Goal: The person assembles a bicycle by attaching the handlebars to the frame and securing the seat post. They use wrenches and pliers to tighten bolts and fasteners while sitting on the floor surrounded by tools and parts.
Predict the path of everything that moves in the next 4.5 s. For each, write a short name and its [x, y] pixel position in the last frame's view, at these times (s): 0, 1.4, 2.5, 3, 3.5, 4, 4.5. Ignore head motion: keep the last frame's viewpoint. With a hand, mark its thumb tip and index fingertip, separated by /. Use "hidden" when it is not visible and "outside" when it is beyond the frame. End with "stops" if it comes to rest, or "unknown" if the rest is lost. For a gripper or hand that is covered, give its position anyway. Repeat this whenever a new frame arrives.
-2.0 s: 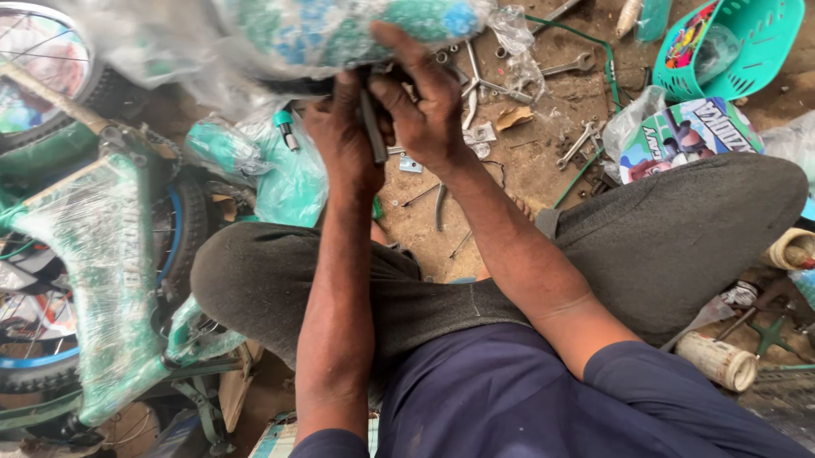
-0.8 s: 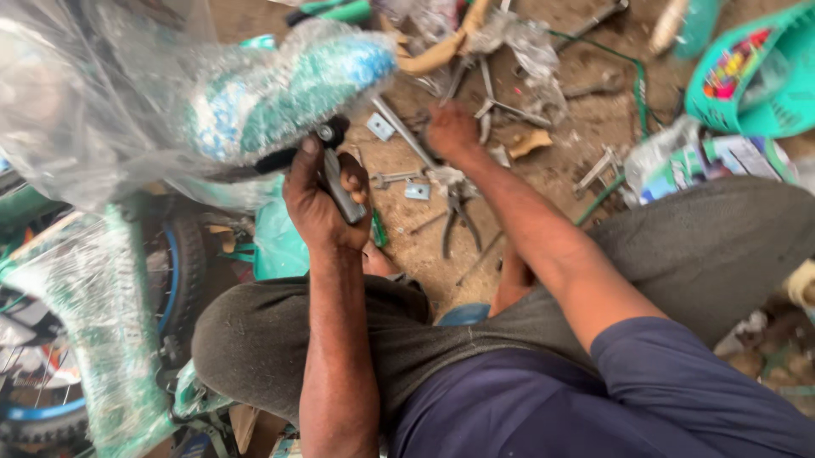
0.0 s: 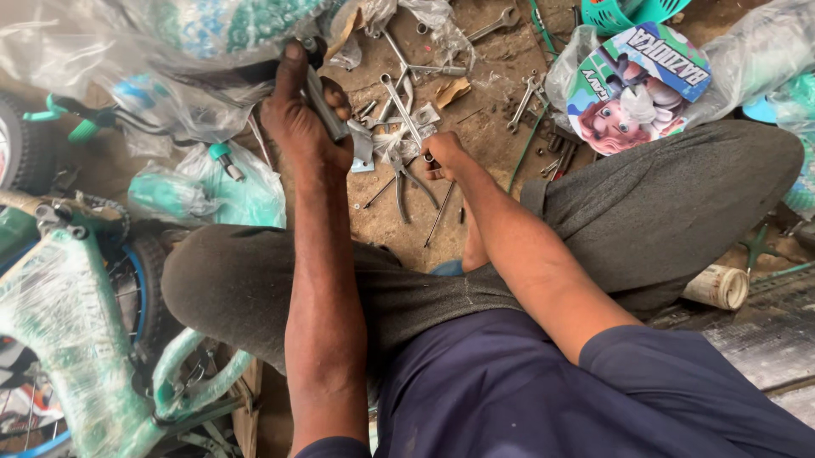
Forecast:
plastic-wrapped bicycle saddle with post: [242, 25] [303, 24] [331, 36] [316, 58] [306, 61] [319, 92] [426, 19]
silver ring spanner: [404, 113] [398, 127] [420, 89] [394, 113] [388, 116] [381, 181] [448, 114]
left hand: [292, 57]/[313, 61] [333, 67]/[343, 74] [353, 75]/[358, 90] [333, 85]/[337, 95] [329, 92]/[332, 100] [345, 124]/[335, 116] [411, 76]/[421, 81]
right hand: [419, 147]/[421, 152] [400, 150]/[393, 151] [451, 101]/[448, 107] [411, 112]/[411, 114] [408, 122]/[404, 123] [379, 166]/[370, 172] [461, 128]/[457, 140]

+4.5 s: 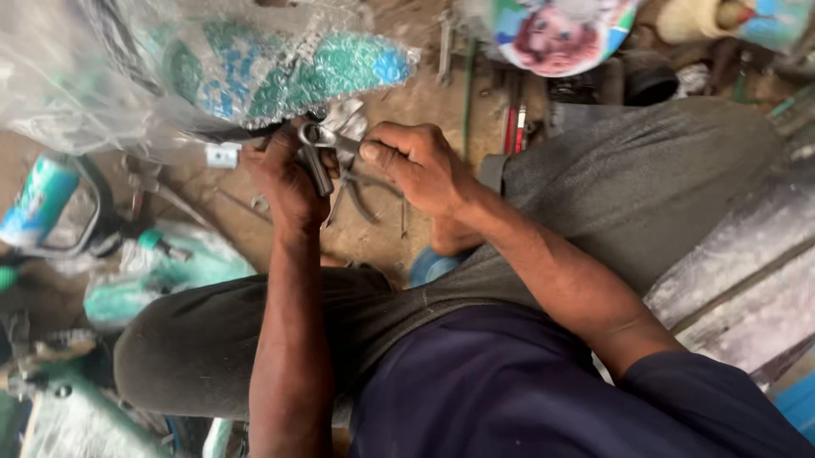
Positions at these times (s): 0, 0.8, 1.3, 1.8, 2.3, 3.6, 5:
plastic-wrapped bicycle saddle with post: [278, 74] [291, 69] [329, 74] [280, 33] [209, 53] [217, 79] [230, 55]
silver ring spanner: [350, 146] [338, 116] hidden hidden hidden hidden hidden
red-handled screwdriver: [512, 125] [512, 125] [512, 125] [512, 125] [471, 136] [399, 119] [399, 119]
left hand: [295, 132]/[308, 130] [323, 104]/[320, 113] [344, 100]/[344, 116] [301, 74]/[324, 102] [264, 102]/[281, 120] [285, 100]/[301, 109] [260, 96]/[272, 105]
right hand: [367, 154]/[373, 163] [346, 122]/[342, 126] [448, 121]/[449, 102] [491, 152]/[507, 138] [465, 149]/[483, 147] [498, 146]/[517, 127] [400, 121]/[396, 114]

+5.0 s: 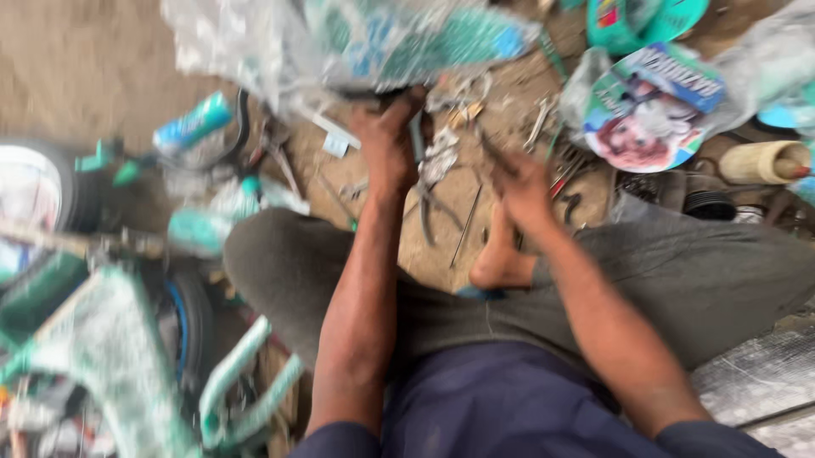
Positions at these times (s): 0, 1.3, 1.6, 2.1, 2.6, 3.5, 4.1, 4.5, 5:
plastic-wrapped bicycle saddle with post: [407, 45] [248, 124] [262, 127] [270, 136] [307, 120] [293, 126] [250, 131] [269, 112] [289, 117]
steel wrench: [494, 153] [341, 197] [369, 134] [391, 204] [375, 190] [397, 170] [376, 203] [361, 120] [380, 145]
left hand: [415, 85]/[419, 97] [281, 149]/[292, 147] [291, 162]/[309, 178] [308, 172]/[312, 179] [332, 169]/[347, 184] [318, 161]/[335, 181] [286, 158]/[287, 156] [287, 159]/[310, 170] [308, 155]/[309, 160]
right hand: [497, 154]/[495, 148] [346, 182]/[342, 196] [388, 131]/[406, 139] [393, 206]/[396, 227] [375, 186]/[373, 197] [388, 166]/[390, 181] [363, 188]/[376, 208] [371, 119]/[391, 129] [397, 151]/[414, 170]

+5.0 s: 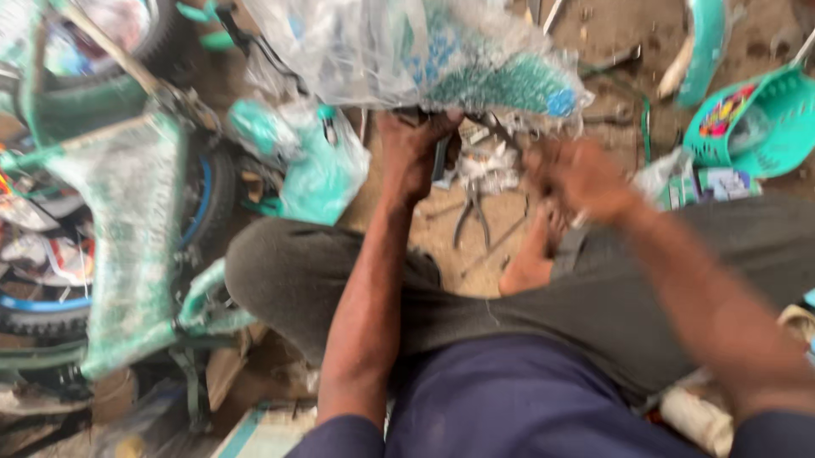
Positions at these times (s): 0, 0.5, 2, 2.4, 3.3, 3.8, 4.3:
plastic-wrapped bicycle saddle with post: [465, 70] [417, 61] [430, 62] [447, 77] [434, 90] [439, 70] [439, 75]
steel wrench: [512, 142] [484, 186] [495, 179] [453, 188] [476, 222] [495, 172] [438, 204]
left hand: [458, 115]/[452, 119] [431, 107]/[427, 112] [434, 110]/[430, 127] [441, 122]/[442, 146] [435, 141]/[436, 152] [441, 122]/[434, 128] [444, 140]/[429, 149]
right hand: [526, 159]/[524, 182] [483, 185]/[473, 188] [497, 157]/[494, 178] [453, 165]/[442, 178] [465, 180]/[452, 199] [504, 172]/[495, 198] [461, 188]/[444, 205]

